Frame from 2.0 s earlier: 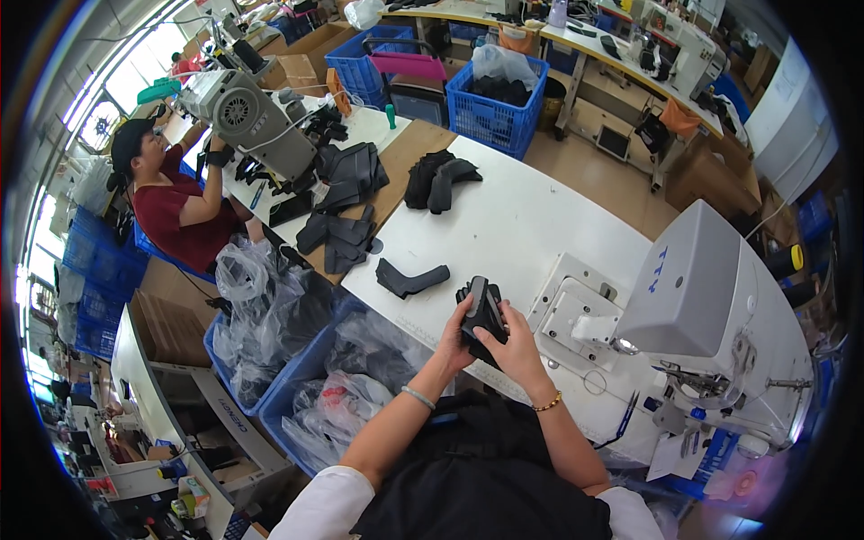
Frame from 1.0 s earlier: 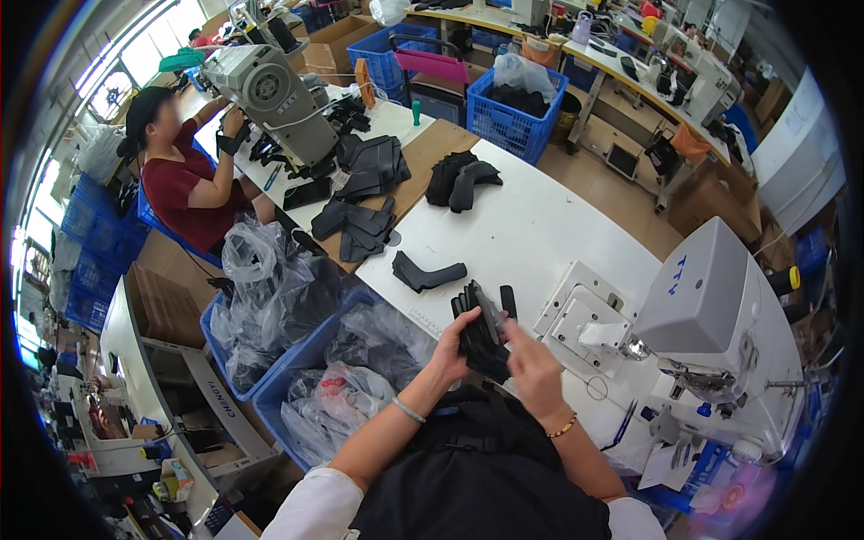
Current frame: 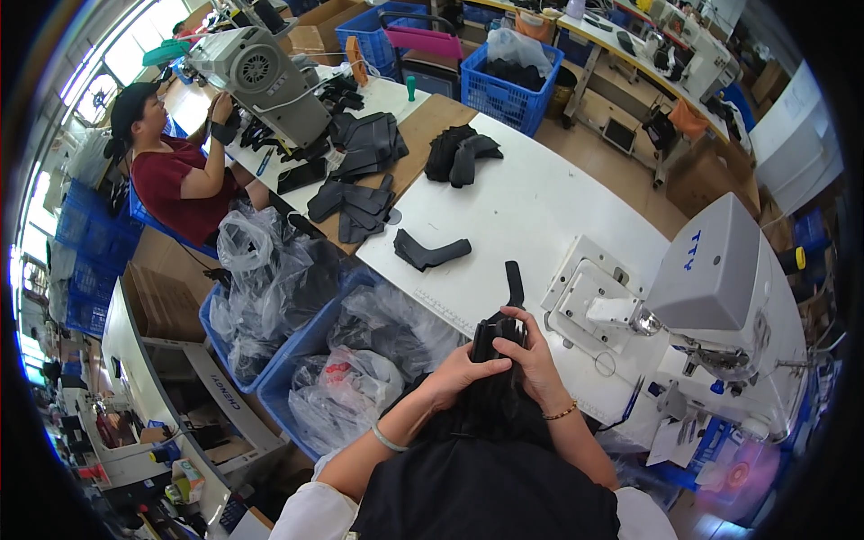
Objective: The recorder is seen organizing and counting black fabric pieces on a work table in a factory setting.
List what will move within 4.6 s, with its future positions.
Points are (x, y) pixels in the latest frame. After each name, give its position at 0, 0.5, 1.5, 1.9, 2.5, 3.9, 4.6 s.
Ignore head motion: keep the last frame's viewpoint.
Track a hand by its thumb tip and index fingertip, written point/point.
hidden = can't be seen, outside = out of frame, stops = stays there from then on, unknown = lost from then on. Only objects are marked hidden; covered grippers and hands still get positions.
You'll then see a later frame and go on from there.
thick stack of black fabric pieces: (497, 346) (504, 353) (448, 353) (438, 342) (444, 334) (415, 298) (441, 333)
single L-shaped black fabric piece: (516, 292) (516, 292) (512, 299) (445, 320) hidden hidden hidden
left hand: (507, 358)/(506, 350) (496, 362)/(501, 364) (444, 335)/(464, 324) (444, 330)/(454, 318) (461, 347)/(467, 321) (434, 312)/(429, 287) (439, 324)/(455, 315)
right hand: (496, 341)/(503, 312) (503, 350)/(516, 321) (513, 294)/(528, 288) (460, 338)/(470, 327) (449, 318)/(449, 277) (449, 280)/(460, 266) (444, 311)/(449, 307)

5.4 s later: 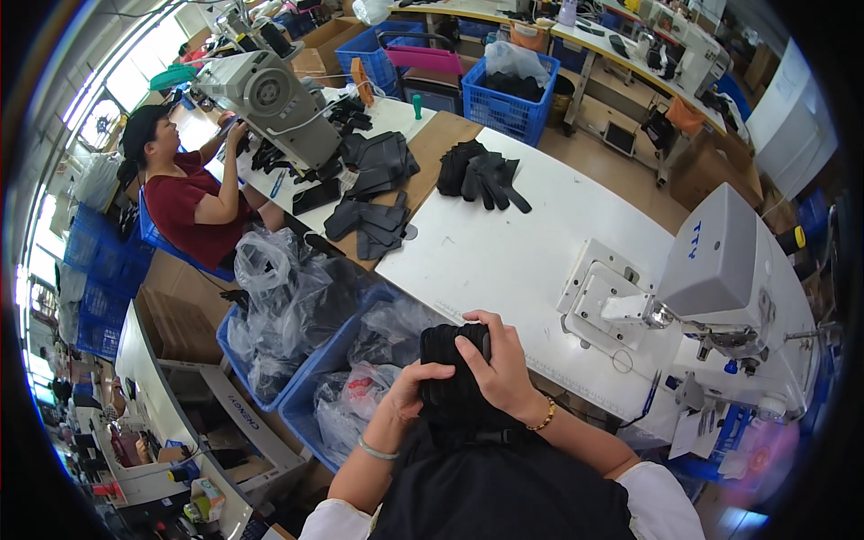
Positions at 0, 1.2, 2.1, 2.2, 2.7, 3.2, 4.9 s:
thick stack of black fabric pieces: (455, 367) (474, 388) (482, 391) (484, 392) (493, 396) (498, 399) (505, 402)
left hand: (446, 369)/(463, 350) (473, 385)/(492, 370) (490, 388)/(498, 373) (492, 392)/(496, 375) (501, 396)/(504, 381) (499, 398)/(503, 379) (508, 397)/(512, 383)
right hand: (462, 342)/(471, 320) (499, 384)/(516, 356) (515, 378)/(518, 352) (512, 379)/(520, 355) (524, 379)/(513, 351) (508, 388)/(525, 364) (515, 387)/(522, 373)

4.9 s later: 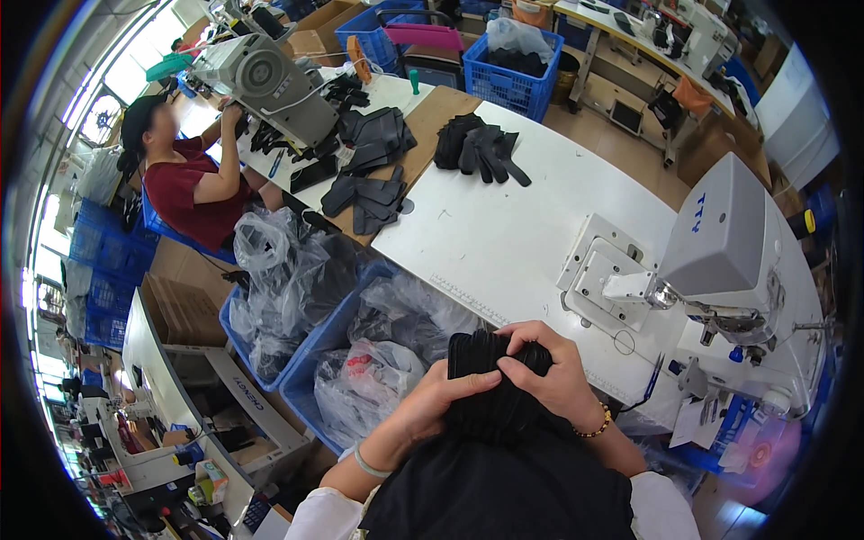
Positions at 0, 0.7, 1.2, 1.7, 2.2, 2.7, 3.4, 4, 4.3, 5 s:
thick stack of black fabric pieces: (493, 378) (492, 373) (491, 376) (520, 362) (574, 172) (540, 160) (502, 164) stops
thin stack of black and gray fabric pieces: hidden hidden hidden (443, 352) (413, 336) (407, 345) (427, 326) (461, 326) (446, 339) (555, 293)
left hand: (495, 373)/(502, 359) (495, 366)/(502, 356) (494, 373)/(500, 360) (467, 347)/(485, 337) (422, 317)/(427, 311) (414, 323)/(414, 322) (444, 296)/(438, 302) (472, 333)/(475, 339) (453, 345)/(454, 335) (346, 414)/(329, 415)
right hand: (504, 363)/(512, 348) (503, 356)/(496, 331) (489, 358)/(502, 335) (522, 327)/(514, 308) (602, 160)/(604, 159) (557, 174)/(560, 175) (508, 183)/(515, 180) (445, 321)/(434, 301) (425, 334)/(420, 326) (525, 254)/(535, 229)

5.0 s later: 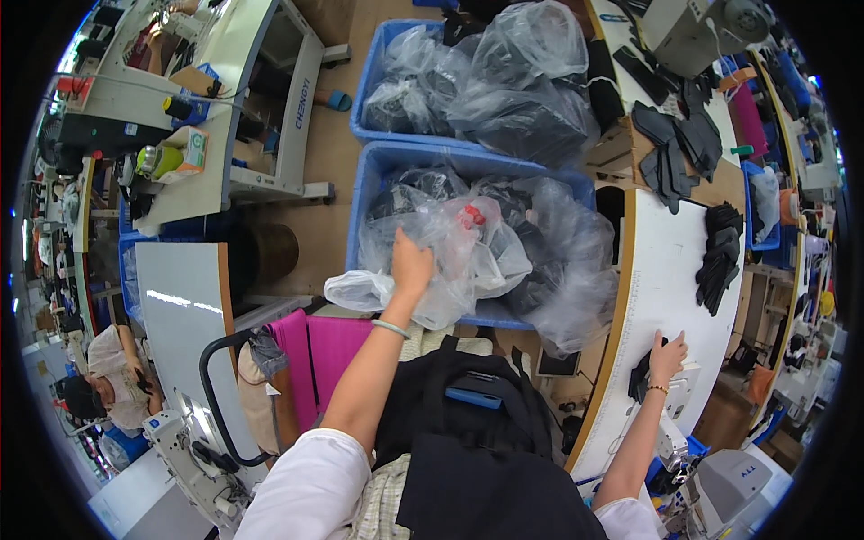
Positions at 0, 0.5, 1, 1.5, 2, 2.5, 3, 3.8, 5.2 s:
clear plastic bag: (429, 250) (414, 251) (416, 242) (415, 258) (423, 257) (433, 264) (413, 264) (419, 247) (419, 247)
bundle of black and gray fabric pieces: hidden hidden (435, 246) hidden hidden hidden (434, 262) (605, 285) (659, 299)
left hand: (422, 248)/(401, 228) (367, 250)/(368, 259) (361, 245)/(388, 263) (395, 301)/(410, 310) (432, 311)/(439, 308) (450, 308)/(436, 304) (371, 291)/(345, 279) (596, 316)/(584, 264) (629, 294)/(664, 282)
right hand: (666, 337)/(686, 336) (432, 263)/(435, 246) (441, 266)/(455, 248) (414, 279)/(426, 277) (416, 275)/(425, 278) (425, 271)/(424, 283) (420, 249)/(426, 258) (576, 335)/(606, 301) (658, 325)/(677, 321)

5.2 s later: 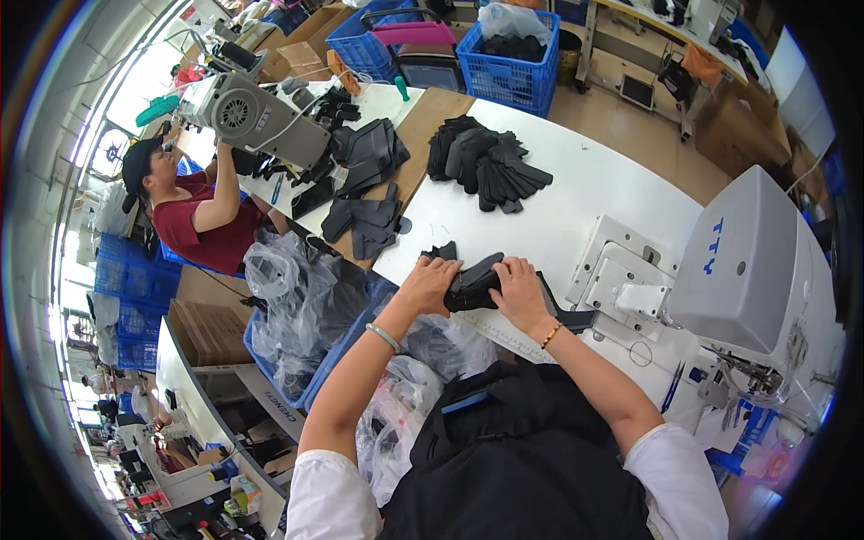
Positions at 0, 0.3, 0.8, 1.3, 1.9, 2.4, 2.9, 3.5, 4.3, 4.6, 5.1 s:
bundle of black and gray fabric pieces: (470, 282) (474, 272) (473, 273) (478, 271) (474, 271) (470, 268) (455, 273) (399, 220) (420, 355) (438, 347) (446, 376)
left hand: (447, 318)/(459, 269) (463, 314)/(461, 264) (461, 304)/(454, 270) (470, 309)/(452, 279) (459, 297)/(457, 262) (446, 282)/(459, 236) (437, 278)/(449, 252) (422, 259)/(435, 251) (398, 351)/(415, 332) (443, 362)/(452, 345) (437, 389)/(447, 373)
right hand: (493, 294)/(495, 270) (472, 295)/(483, 287) (491, 274)/(484, 275) (490, 276)/(479, 263) (492, 274)/(483, 261) (494, 267)/(485, 251) (479, 276)/(480, 253) (463, 281)/(485, 250) (451, 276)/(458, 260) (448, 385)/(452, 321) (471, 383)/(468, 359)

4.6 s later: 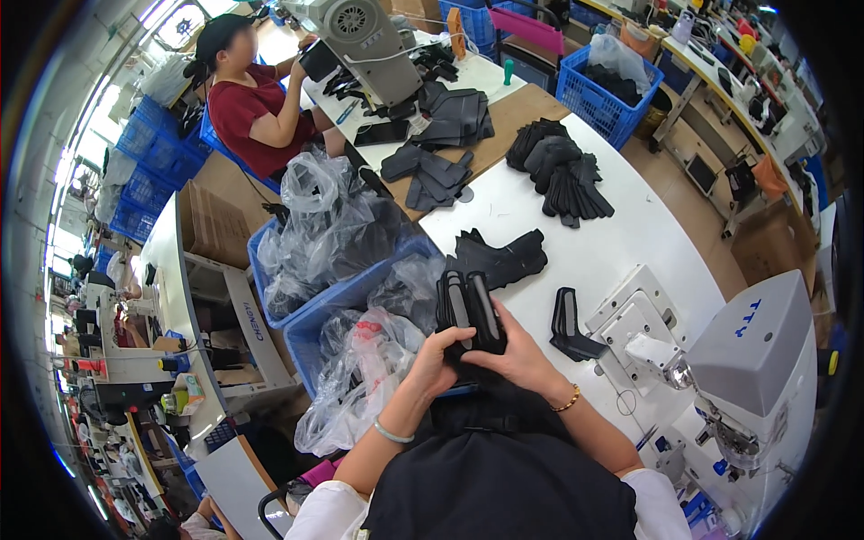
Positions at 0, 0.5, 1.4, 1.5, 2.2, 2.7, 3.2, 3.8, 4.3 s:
bundle of black and gray fabric pieces: (470, 317) (462, 348) (463, 355) (469, 357) (472, 357) (467, 351) (493, 345) (466, 339) (459, 337)
left hand: (470, 333)/(482, 321) (450, 358)/(463, 347) (463, 399)/(444, 332) (462, 400)/(449, 334) (454, 345)/(456, 336) (448, 325)/(455, 320) (473, 333)/(469, 324) (475, 348)/(492, 335) (465, 346)/(479, 333)
right hand: (466, 357)/(491, 298) (486, 364)/(488, 340) (445, 375)/(450, 356) (446, 377)/(452, 357) (489, 367)/(491, 342) (501, 352)/(498, 341) (485, 354)/(482, 337) (455, 369)/(464, 337) (447, 378)/(491, 322)

